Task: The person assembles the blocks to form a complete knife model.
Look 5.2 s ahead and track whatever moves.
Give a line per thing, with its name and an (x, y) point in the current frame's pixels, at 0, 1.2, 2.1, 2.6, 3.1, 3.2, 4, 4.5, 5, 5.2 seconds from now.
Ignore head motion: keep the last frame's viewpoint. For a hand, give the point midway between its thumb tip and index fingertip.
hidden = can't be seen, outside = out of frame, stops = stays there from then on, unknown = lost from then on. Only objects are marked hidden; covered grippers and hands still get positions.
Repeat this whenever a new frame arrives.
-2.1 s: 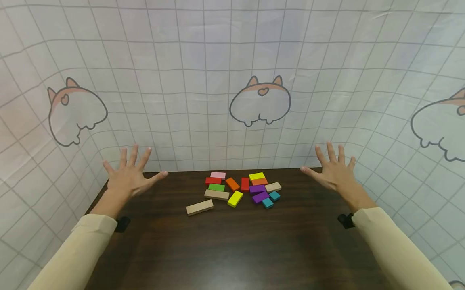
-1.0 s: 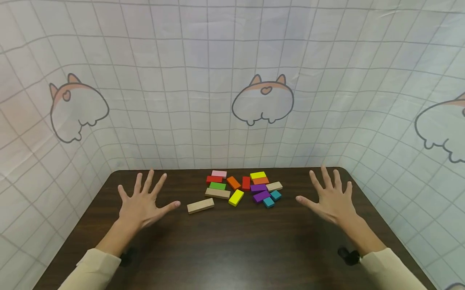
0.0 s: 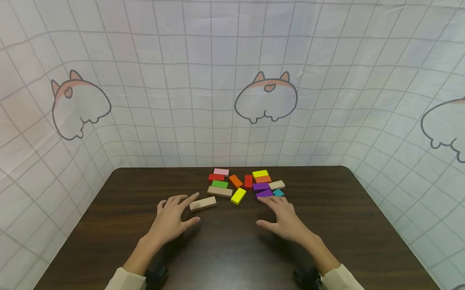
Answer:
long light wooden block: (203, 204) (203, 204) (201, 205) (200, 207) (197, 209) stops
long darker wooden block: (220, 192) (220, 191) (218, 193) (226, 200) (228, 213) (228, 213) (226, 209) (223, 211) stops
left hand: (200, 204) (197, 204) (195, 204) (194, 205) (191, 207) stops
right hand: (256, 206) (226, 190) (223, 191) (231, 198) (234, 211) stops

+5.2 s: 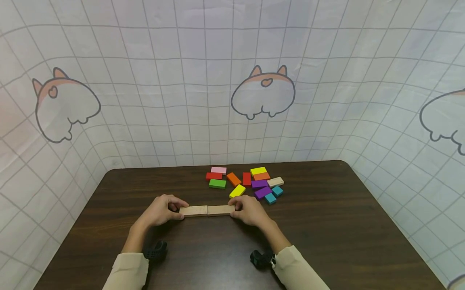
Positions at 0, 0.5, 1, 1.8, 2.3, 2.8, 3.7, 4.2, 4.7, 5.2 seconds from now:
short wooden block: (275, 182) (275, 182) (275, 182) (275, 182) (275, 182) (275, 182) (275, 182) (275, 182) (280, 179) (278, 195)
right hand: (229, 208) (229, 207) (229, 208) (229, 208) (228, 207) (243, 194) (281, 177) (276, 179) (282, 178) (281, 194)

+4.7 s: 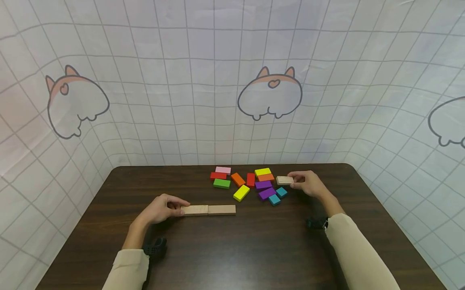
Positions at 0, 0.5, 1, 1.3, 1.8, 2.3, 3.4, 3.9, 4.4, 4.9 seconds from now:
short wooden block: (285, 180) (283, 196) (271, 214) (266, 217) (262, 216) (255, 213) (244, 209) stops
right hand: (286, 180) (285, 195) (275, 212) (269, 214) (265, 212) (259, 209) (248, 206) (247, 207) (252, 201) (273, 185)

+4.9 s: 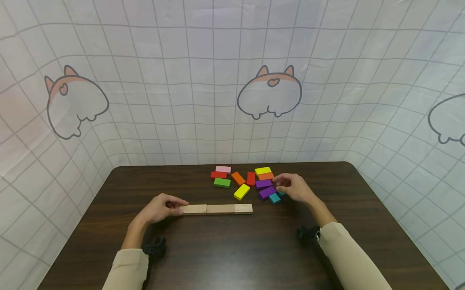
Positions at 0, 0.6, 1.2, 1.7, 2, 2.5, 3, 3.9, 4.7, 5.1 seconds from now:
purple block: (267, 192) (268, 193) (267, 193) (269, 187) (271, 189) (276, 208) (272, 215) (267, 208) (262, 208) (261, 208)
right hand: (273, 183) (271, 187) (270, 188) (271, 184) (274, 187) (278, 204) (274, 211) (271, 206) (266, 207) (266, 207)

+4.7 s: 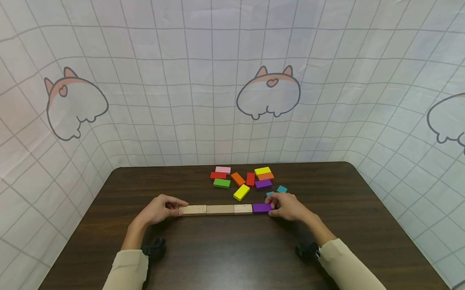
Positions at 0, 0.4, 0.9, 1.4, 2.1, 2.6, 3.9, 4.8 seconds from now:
purple block: (263, 184) (263, 184) (263, 184) (263, 184) (263, 185) (263, 185) (283, 197) (284, 207)
right hand: (266, 207) (265, 207) (267, 201) (270, 182) (265, 183) (265, 182) (286, 196) (285, 205)

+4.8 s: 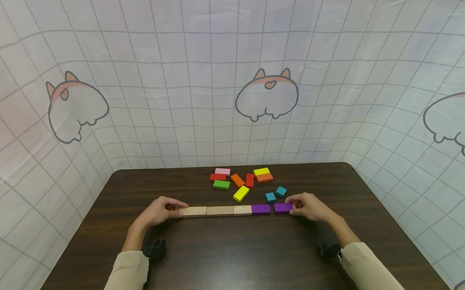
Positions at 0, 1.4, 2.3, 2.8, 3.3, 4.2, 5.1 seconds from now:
yellow block: (241, 193) (241, 193) (241, 193) (239, 195) (236, 197) (239, 192) (243, 211)
right hand: (285, 206) (280, 206) (254, 185) (243, 188) (240, 193) (243, 190) (248, 210)

